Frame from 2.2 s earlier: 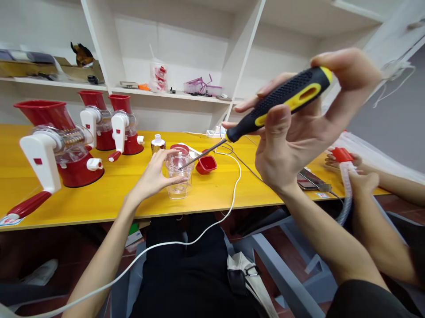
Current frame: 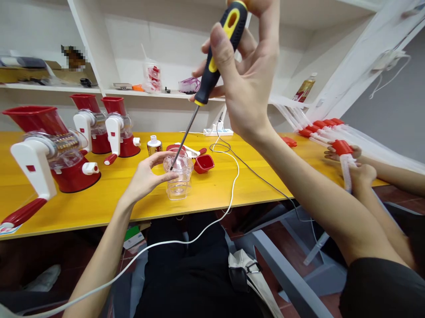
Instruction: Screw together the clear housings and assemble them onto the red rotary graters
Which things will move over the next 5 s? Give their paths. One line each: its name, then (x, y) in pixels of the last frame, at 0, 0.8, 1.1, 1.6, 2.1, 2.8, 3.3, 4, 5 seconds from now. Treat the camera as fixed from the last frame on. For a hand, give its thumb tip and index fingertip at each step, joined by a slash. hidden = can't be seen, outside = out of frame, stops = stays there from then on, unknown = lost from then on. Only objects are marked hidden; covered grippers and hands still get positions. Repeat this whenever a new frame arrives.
black and yellow screwdriver: (202, 95) (198, 74) (241, 72) (225, 136) (225, 138) (241, 99) (204, 101) (194, 99) (197, 99)
right hand: (212, 28)/(239, 6) (202, 3)/outside (257, 9)/outside (229, 125)/(238, 114) (229, 125)/(238, 116) (273, 42)/(296, 31) (206, 35)/(221, 36) (205, 26)/(214, 33) (211, 21)/(193, 30)

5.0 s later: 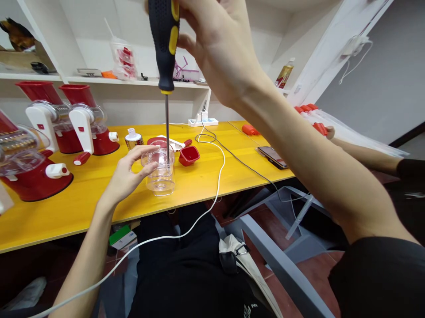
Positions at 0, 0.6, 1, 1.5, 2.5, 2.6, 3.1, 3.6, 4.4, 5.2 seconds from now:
black and yellow screwdriver: (166, 81) (168, 84) (166, 82) hidden hidden (161, 80) (164, 81) (156, 80) (167, 80) (176, 72)
left hand: (160, 163)/(160, 150) (159, 163)/(159, 151) (159, 163)/(159, 150) (159, 163)/(160, 150) (161, 163)/(160, 149) (161, 163)/(161, 149) (161, 163)/(160, 149) (160, 163)/(160, 150) (160, 164)/(160, 149) (165, 173)/(157, 148)

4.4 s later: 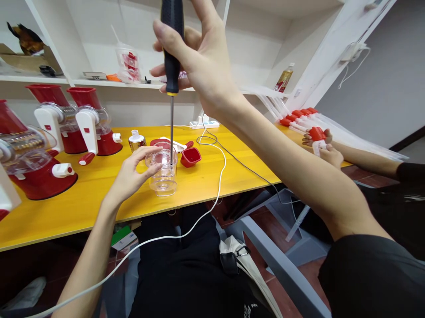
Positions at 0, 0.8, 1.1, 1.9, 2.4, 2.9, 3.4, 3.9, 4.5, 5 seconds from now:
black and yellow screwdriver: (172, 86) (181, 78) (170, 94) (193, 98) (176, 93) (194, 87) (200, 87) (198, 102) (203, 102) (200, 105)
clear plastic grater housing: (163, 175) (162, 175) (162, 175) (159, 176) (158, 178) (154, 176) (156, 176) (156, 176) (155, 179) (150, 181)
clear round plastic cap: (161, 160) (160, 160) (160, 160) (156, 161) (154, 163) (148, 161) (154, 162) (149, 160) (149, 165) (145, 168)
left hand: (163, 165)/(163, 150) (167, 174)/(160, 149) (168, 173)/(159, 148) (158, 167)/(151, 151) (164, 174)/(153, 144) (156, 163)/(149, 146) (163, 171)/(151, 151) (158, 164)/(142, 148) (150, 171)/(145, 152) (154, 174)/(144, 155)
right hand: (151, 11)/outside outside (155, 25)/(174, 5) (199, 55)/(210, 50) (166, 23)/outside (205, 13)/(226, 5) (207, 27)/outside (208, 49)/(229, 29) (220, 50)/(240, 25) (215, 60)/(240, 32)

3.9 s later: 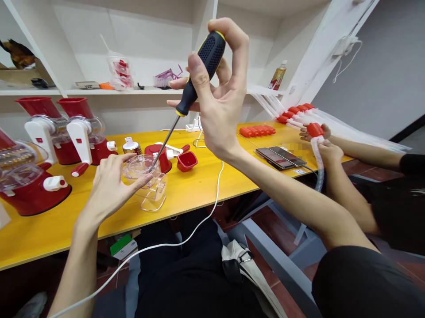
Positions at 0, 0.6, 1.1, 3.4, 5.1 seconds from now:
clear plastic grater housing: (150, 185) (148, 188) (144, 190) (136, 190) (136, 187)
clear round plastic cap: (141, 169) (141, 174) (137, 177) (134, 181) (137, 177)
left hand: (150, 172)/(135, 156) (141, 181)/(137, 161) (146, 184)/(137, 164) (127, 193)/(131, 165) (132, 189)/(131, 163)
right hand: (184, 52)/(209, 30) (198, 53)/(220, 25) (194, 63)/(220, 32) unknown

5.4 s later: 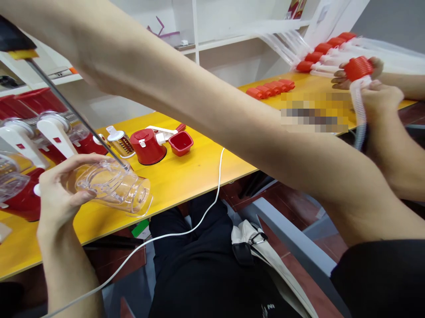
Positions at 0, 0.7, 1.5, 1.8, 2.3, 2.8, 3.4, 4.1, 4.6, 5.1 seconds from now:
black and yellow screwdriver: hidden (44, 9) outside (213, 67) (223, 89) (259, 79) (245, 90) (229, 95) (238, 90) (224, 95)
clear plastic grater housing: (116, 186) (116, 188) (112, 190) (126, 177) (112, 162) (108, 162) stops
clear round plastic cap: (110, 177) (103, 171) (94, 165) (107, 159) (88, 144) (177, 140) (175, 145) stops
left hand: (98, 192)/(99, 159) (100, 179)/(94, 155) (99, 174)/(90, 154) (124, 166)/(96, 146) (102, 148)/(76, 134) (188, 147)/(172, 131) (186, 155)/(168, 134) stops

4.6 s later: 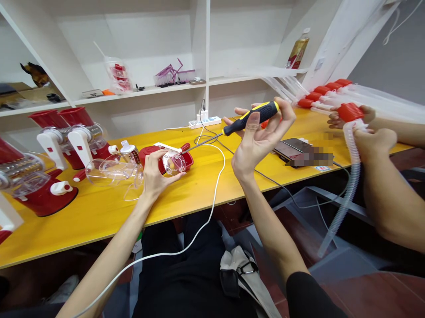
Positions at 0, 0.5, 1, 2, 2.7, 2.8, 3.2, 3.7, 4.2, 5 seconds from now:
black and yellow screwdriver: (228, 130) (218, 131) (220, 128) (236, 122) (234, 125) (231, 126) (224, 129) (222, 130) (226, 129) (233, 127)
clear round plastic cap: (173, 163) (175, 164) (172, 162) (174, 155) (174, 152) (176, 153) (180, 154) (181, 158) (179, 158) (178, 157)
left hand: (183, 171)/(168, 153) (184, 173)/(169, 155) (183, 171)/(167, 154) (172, 150)/(171, 153) (173, 141)/(169, 155) (175, 142)/(170, 158) (173, 144)/(169, 162) (172, 151)/(172, 165) (169, 153)/(169, 166) (168, 152)/(168, 166)
right hand: (255, 113)/(275, 104) (239, 112)/(255, 105) (245, 110)/(256, 100) (269, 105)/(281, 100) (264, 105)/(276, 101) (260, 107)/(273, 102) (253, 109)/(261, 105) (247, 112)/(258, 109) (249, 112)/(259, 108) (260, 109)/(267, 110)

